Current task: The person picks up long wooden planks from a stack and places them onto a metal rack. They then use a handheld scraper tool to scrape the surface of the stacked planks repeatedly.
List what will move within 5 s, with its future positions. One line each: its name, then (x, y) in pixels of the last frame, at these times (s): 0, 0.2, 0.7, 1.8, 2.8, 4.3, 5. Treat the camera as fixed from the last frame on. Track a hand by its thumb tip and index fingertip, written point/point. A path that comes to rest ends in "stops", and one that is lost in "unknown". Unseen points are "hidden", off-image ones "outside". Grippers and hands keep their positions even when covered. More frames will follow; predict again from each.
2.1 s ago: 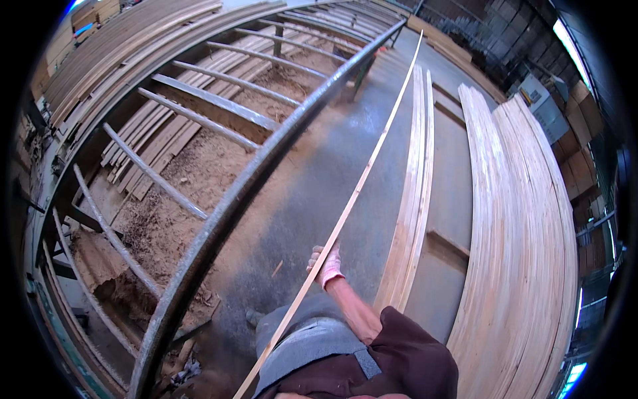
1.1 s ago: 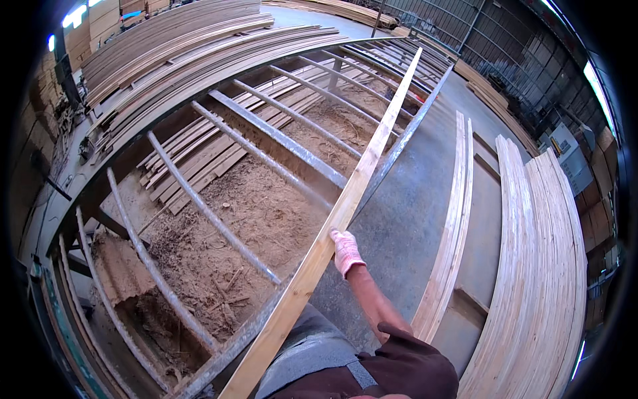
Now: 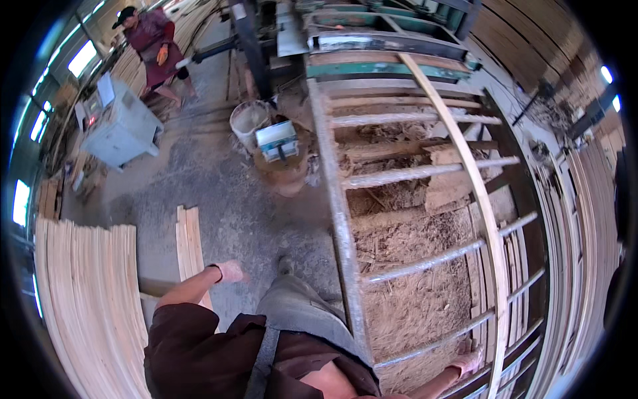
thick bundle of wooden planks: hidden hidden hidden (133, 341) (133, 341) (141, 291) (139, 288)
left hand: (247, 279)/(241, 274) (230, 293)/(235, 285) (193, 269)/(202, 277) (200, 240)/(202, 246) (122, 254)/(129, 252) (132, 251)/(138, 254) (131, 256)/(136, 253)
right hand: (482, 343)/(479, 341) (465, 280)/(465, 275) (272, 136)/(274, 136) (151, 159)/(154, 160) (113, 195)/(118, 195) (125, 227)/(128, 224) (120, 229)/(123, 227)

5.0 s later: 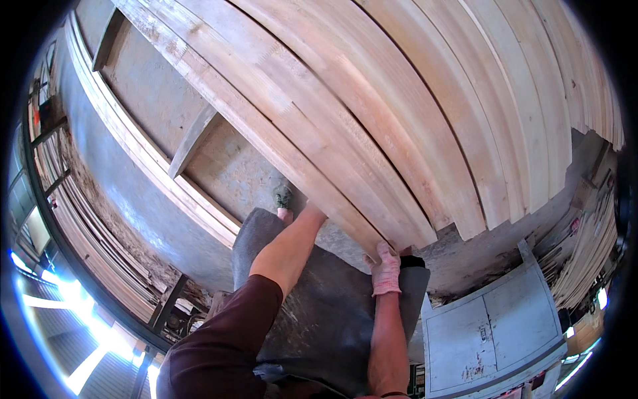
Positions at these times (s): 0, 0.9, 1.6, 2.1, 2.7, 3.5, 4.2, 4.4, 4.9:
thick bundle of wooden planks: (244, 115) (166, 94) (150, 73) (110, 139) (84, 283) (106, 315) (103, 298) (102, 300) (105, 314)
left hand: (334, 163)/(340, 166) (300, 198)/(310, 197) (321, 212)/(332, 209) (328, 276)/(341, 264) (211, 348)/(221, 340) (237, 380)/(254, 380) (164, 348)/(170, 343) (165, 354)/(168, 350) (161, 359)/(162, 356)
right hand: (381, 241)/(385, 237) (353, 230)/(357, 233) (372, 237)/(375, 229) (369, 299)/(374, 290) (241, 356)/(252, 348) (123, 313)/(134, 314) (154, 316)/(149, 318) (158, 338)/(159, 336) (142, 349)/(147, 345)

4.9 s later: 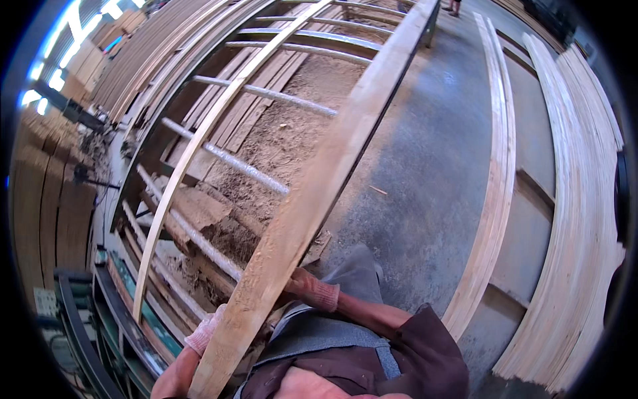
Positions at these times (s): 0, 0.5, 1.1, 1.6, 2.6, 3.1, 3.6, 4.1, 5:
thick bundle of wooden planks: (349, 135) (329, 136) (345, 124) (353, 159) (269, 203) (277, 194) (255, 226) (265, 213) (245, 204)
left hand: (234, 322)/(231, 315) (218, 314)/(221, 310) (235, 287)/(240, 285) (248, 282)/(254, 278) (247, 288)/(240, 299) (226, 324)/(215, 333) (223, 352)/(216, 360) (240, 356)/(237, 361) (265, 362)/(266, 364)
right hand: (276, 281)/(268, 281) (254, 279)/(250, 273) (277, 257)/(273, 250) (257, 209)/(237, 150) (238, 189)/(230, 177) (236, 196)/(233, 182) (217, 236)/(225, 235) (202, 208)/(208, 204) (218, 227)/(223, 222)

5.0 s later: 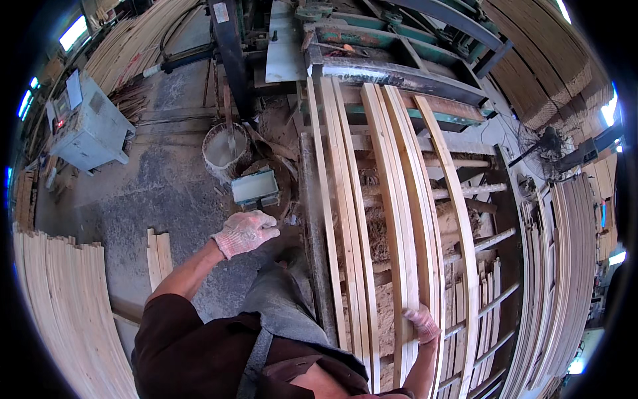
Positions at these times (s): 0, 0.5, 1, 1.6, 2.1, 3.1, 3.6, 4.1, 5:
thick bundle of wooden planks: (399, 309) (391, 321) (398, 320) (408, 382) outside outside (221, 383) stops
left hand: (275, 234)/(272, 224) (315, 267)/(323, 240) (338, 272)/(343, 258) (365, 285)/(385, 274) (384, 276)/(399, 268) (410, 268)/(402, 256) (413, 278)/(427, 275) (164, 304)/(175, 299) (79, 284)/(83, 281)
right hand: (405, 311)/(405, 303) (355, 305)/(375, 289) (358, 321)/(358, 309) (447, 324)/(451, 326) (405, 334)/(396, 342) outside (226, 320)/(226, 314) (111, 283)/(117, 281) (77, 235)/(82, 234)

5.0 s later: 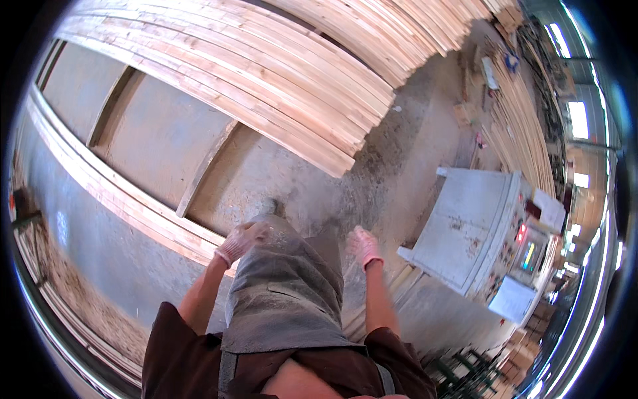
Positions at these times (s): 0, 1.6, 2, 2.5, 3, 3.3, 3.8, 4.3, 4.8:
slim bundle of wooden planks: (209, 85) (261, 88) (204, 108) (107, 219) (114, 309) (98, 350) (90, 340) (100, 371) (148, 393)
left hand: (261, 224)/(266, 228) (305, 289)/(316, 293) (355, 192)/(346, 188) (234, 305)/(241, 293) (233, 383)/(237, 371) outside/(234, 388) outside outside outside
right hand: (358, 228)/(353, 230) (387, 170)/(382, 177) (381, 194)/(372, 207) (279, 242)/(284, 246) (158, 265)/(171, 265) (139, 315)/(155, 313) (110, 341)/(119, 349) (116, 385)/(127, 391) outside

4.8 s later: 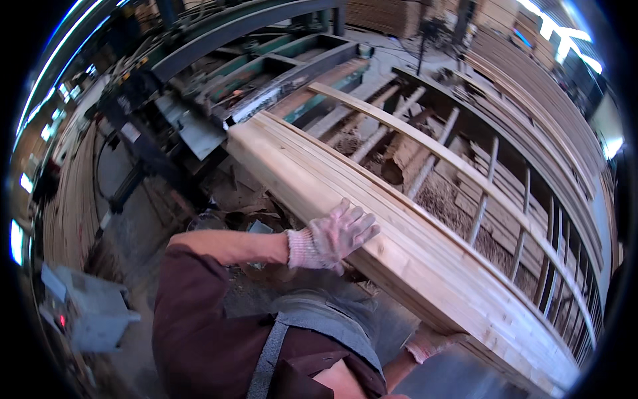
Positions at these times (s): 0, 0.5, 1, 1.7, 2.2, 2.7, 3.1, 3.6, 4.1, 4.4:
slim bundle of wooden planks: (439, 294) (447, 211) (433, 207) (444, 245) (474, 281) (450, 252) (442, 238) (452, 243) (447, 230) (441, 230)
left hand: (343, 265)/(370, 221) (358, 162)/(374, 128) (370, 161)/(383, 143) (381, 171)/(377, 161) (381, 166)/(378, 164) (375, 172)/(376, 171) (381, 241)/(376, 207) (370, 262)/(371, 219) (372, 261)/(371, 215) (375, 261)/(372, 216)
right hand: (466, 333)/(466, 315) (473, 218)/(459, 209) (459, 208)/(448, 210) (460, 234)/(459, 232) (449, 211)/(448, 226) (451, 219)/(450, 222) (454, 212)/(456, 227) (451, 209)/(459, 208) (454, 216)/(461, 217) (454, 212)/(456, 219)

